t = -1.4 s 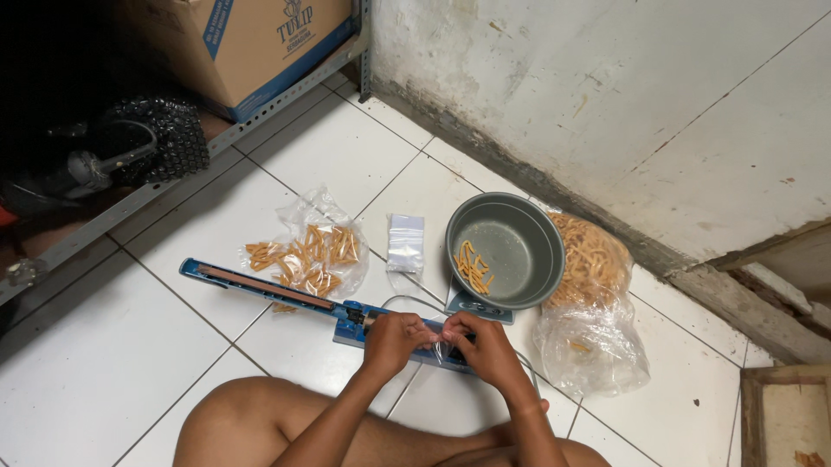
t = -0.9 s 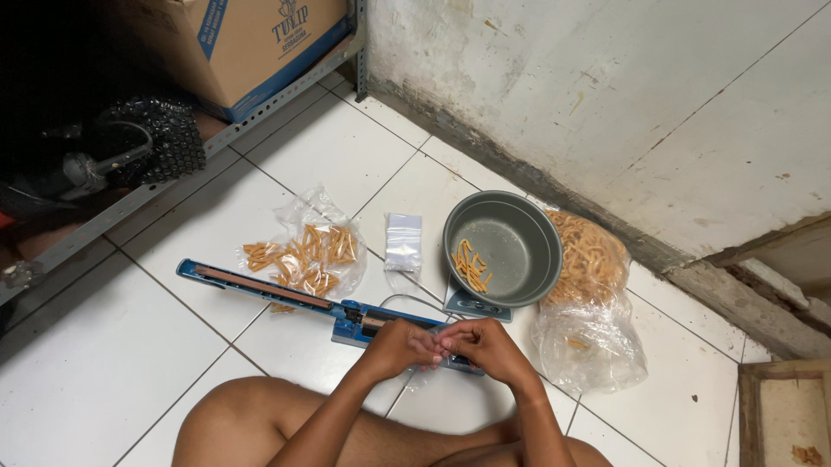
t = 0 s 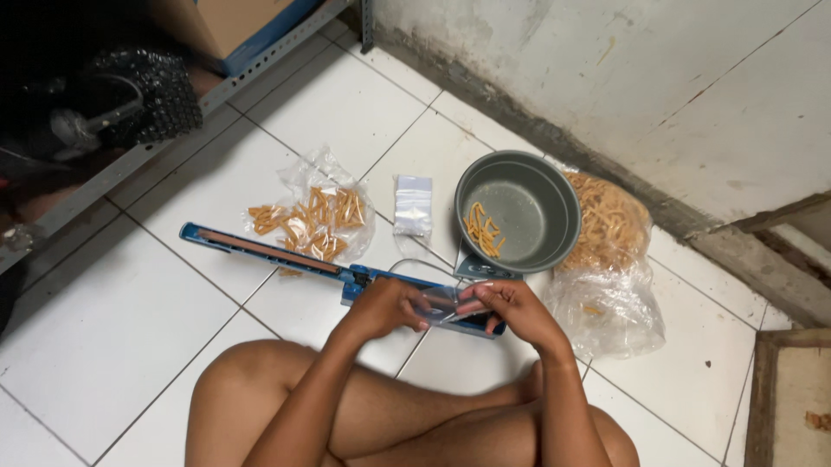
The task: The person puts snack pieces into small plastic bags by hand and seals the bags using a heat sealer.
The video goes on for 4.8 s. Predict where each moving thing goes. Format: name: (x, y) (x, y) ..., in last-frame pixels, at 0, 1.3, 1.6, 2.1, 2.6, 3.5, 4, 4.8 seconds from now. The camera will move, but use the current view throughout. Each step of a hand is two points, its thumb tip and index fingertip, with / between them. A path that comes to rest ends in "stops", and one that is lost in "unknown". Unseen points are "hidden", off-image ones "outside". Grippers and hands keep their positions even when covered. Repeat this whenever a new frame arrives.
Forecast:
small clear plastic bag: (441, 304) (440, 330) (445, 323) (450, 315) (452, 285) (450, 271) stops
bunch of orange snack sticks: hidden hidden hidden hidden hidden (505, 237) (524, 230) (471, 259)
left hand: (423, 329)/(426, 314) (454, 358)/(449, 347) (459, 347)/(449, 329) (457, 336)/(446, 322) (453, 310)/(438, 298) (456, 303)/(442, 291) stops
right hand: (475, 289)/(461, 296) (416, 324)/(421, 355) (441, 299)/(435, 330) (449, 295)/(433, 309) (505, 254)/(499, 245) (502, 239)/(509, 228) (515, 233)/(525, 226) (465, 273)/(467, 255)

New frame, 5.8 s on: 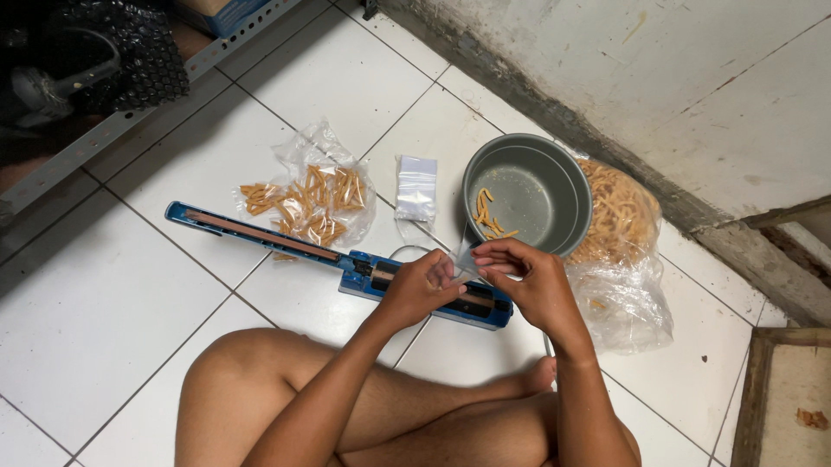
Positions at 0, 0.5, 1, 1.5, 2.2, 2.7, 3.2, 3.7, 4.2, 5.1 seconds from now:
small clear plastic bag: (461, 266) (470, 259) (455, 243) (449, 235) (439, 243) (457, 259) (459, 256) (466, 252) (460, 251) (449, 254)
bunch of orange snack sticks: (471, 263) (460, 266) (441, 249) (439, 241) (427, 250) (446, 264) (449, 261) (451, 262) hidden hidden
bunch of orange snack sticks: hidden hidden hidden (484, 202) (510, 218) (500, 259) (489, 243) (479, 239) (463, 247) (445, 249)
left hand: (463, 292)/(450, 278) (466, 282)/(467, 240) (420, 232)/(444, 233) (415, 225)/(442, 226) (406, 233)/(432, 233) (430, 243)/(455, 251) (433, 244)/(456, 241) (431, 248)/(455, 244) (437, 250)/(453, 246) (418, 238)/(448, 244)
right hand: (478, 273)/(475, 248) (500, 247)/(502, 243) (515, 225)/(517, 208) (487, 227)/(491, 213) (512, 239)/(513, 225) (514, 277)/(504, 263) (498, 259)/(506, 231) (491, 245)/(496, 225) (483, 250)/(479, 230) (478, 255)/(465, 242)

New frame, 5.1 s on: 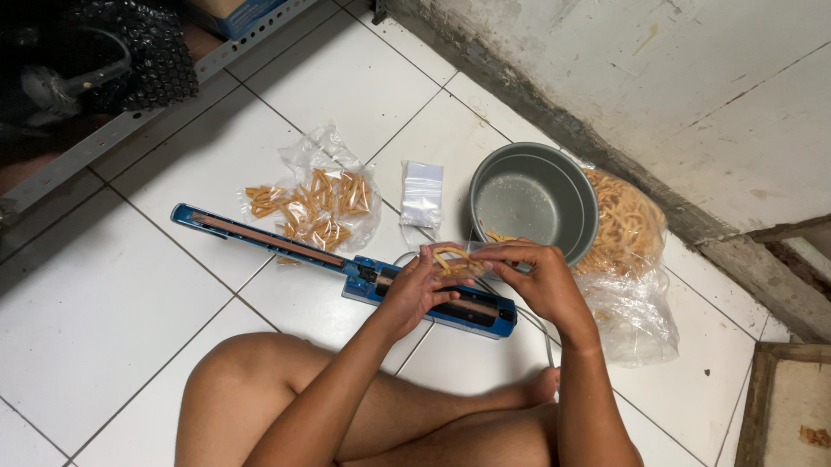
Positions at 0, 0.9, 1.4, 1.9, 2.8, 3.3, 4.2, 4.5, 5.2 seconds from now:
small clear plastic bag: (456, 262) (452, 256) (448, 256) (445, 254) (445, 248) (449, 248) stops
bunch of orange snack sticks: (500, 237) (498, 236) (514, 233) (522, 218) (463, 236) (459, 245) hidden hidden hidden
bunch of orange snack sticks: hidden hidden hidden (515, 247) hidden hidden hidden hidden (504, 231)
left hand: (425, 245)/(454, 251) (425, 241)/(446, 248) (422, 242)/(442, 249) (421, 239)/(439, 245) (419, 235)/(429, 243) (422, 238)/(437, 245) (419, 236)/(443, 241) (427, 245)/(440, 248) (430, 241)/(437, 249)
right hand: (485, 264)/(474, 251) (501, 253)/(505, 233) (513, 242)/(512, 230) (527, 212)/(529, 201) (471, 235)/(473, 222) (482, 231)/(477, 225) (470, 240)/(467, 239) (477, 234)/(476, 222) (519, 246)/(519, 232)

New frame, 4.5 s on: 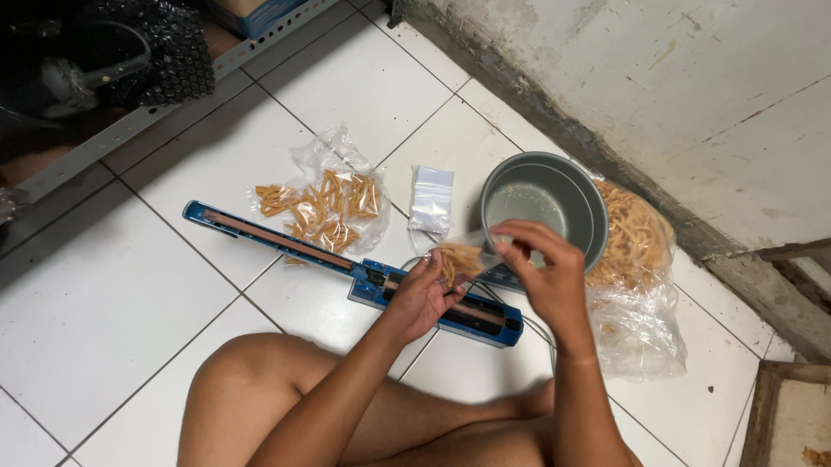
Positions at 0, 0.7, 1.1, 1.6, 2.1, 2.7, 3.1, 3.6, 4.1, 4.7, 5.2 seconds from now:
bunch of orange snack sticks: hidden (512, 240) (512, 245) (504, 238) (526, 230) (508, 249) (497, 247) (481, 253) (478, 247) hidden hidden
left hand: (437, 251)/(450, 255) (440, 248)/(446, 256) (433, 246)/(441, 252) (437, 245)/(443, 255) (432, 243)/(438, 251) (438, 245)/(439, 255) (445, 250)/(445, 257) (445, 250)/(444, 252) (449, 251)/(451, 248) (451, 253)/(461, 247) (459, 262)/(463, 252)
right hand: (492, 244)/(491, 232) (527, 255)/(527, 241) (532, 234)/(532, 219) (505, 249)/(504, 238) (536, 240)/(537, 223) (509, 260)/(506, 241) (497, 260)/(492, 242) (504, 258)/(492, 244) (501, 253)/(498, 240) (526, 217)/(523, 204) (522, 248)/(523, 241)

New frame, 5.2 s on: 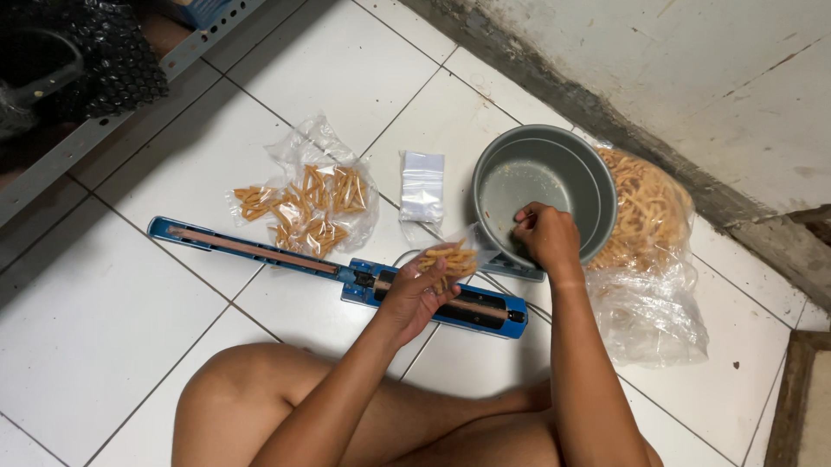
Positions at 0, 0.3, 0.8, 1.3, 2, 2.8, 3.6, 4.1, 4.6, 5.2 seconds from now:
small clear plastic bag: (451, 258) (446, 260) (442, 255) (445, 278) (475, 307) (459, 302) (448, 287) (455, 290) (450, 284) (442, 278)
left hand: (446, 258)/(452, 245) (440, 258)/(445, 246) (438, 255)/(444, 237) (427, 268)/(443, 249) (461, 292)/(467, 288) (441, 306)/(458, 319) (450, 298)/(459, 301) (451, 287)/(458, 282) (438, 289)/(444, 282) (453, 368)/(450, 306)
right hand: (520, 233)/(520, 225) (519, 236)/(520, 228) (472, 228)/(464, 218) (473, 282)/(465, 279) (506, 291)/(516, 261) (468, 332)/(456, 331) (483, 287)/(465, 313) (475, 286)/(465, 285) (468, 295)/(462, 288) (469, 297)/(472, 298)

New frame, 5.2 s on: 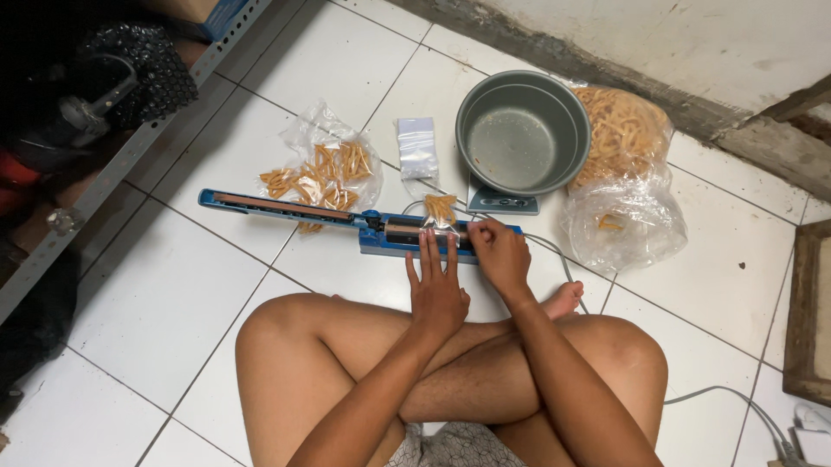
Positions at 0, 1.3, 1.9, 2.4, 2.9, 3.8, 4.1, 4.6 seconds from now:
blue heat sealer with hinged arm: (373, 227) (373, 227) (373, 227) (369, 225) (432, 231) (441, 238) stops
left hand: (461, 290)/(450, 237) (462, 296)/(451, 241) (462, 296)/(448, 244) (452, 298)/(446, 252) (460, 296)/(447, 244) (436, 257)/(425, 249) (443, 247)/(448, 243) (445, 242)/(454, 245)
right hand: (467, 228)/(471, 232) (441, 231)/(448, 194) (423, 232)/(435, 186) (323, 231)/(303, 203) (482, 195)/(486, 190) (481, 210)/(480, 218) stops

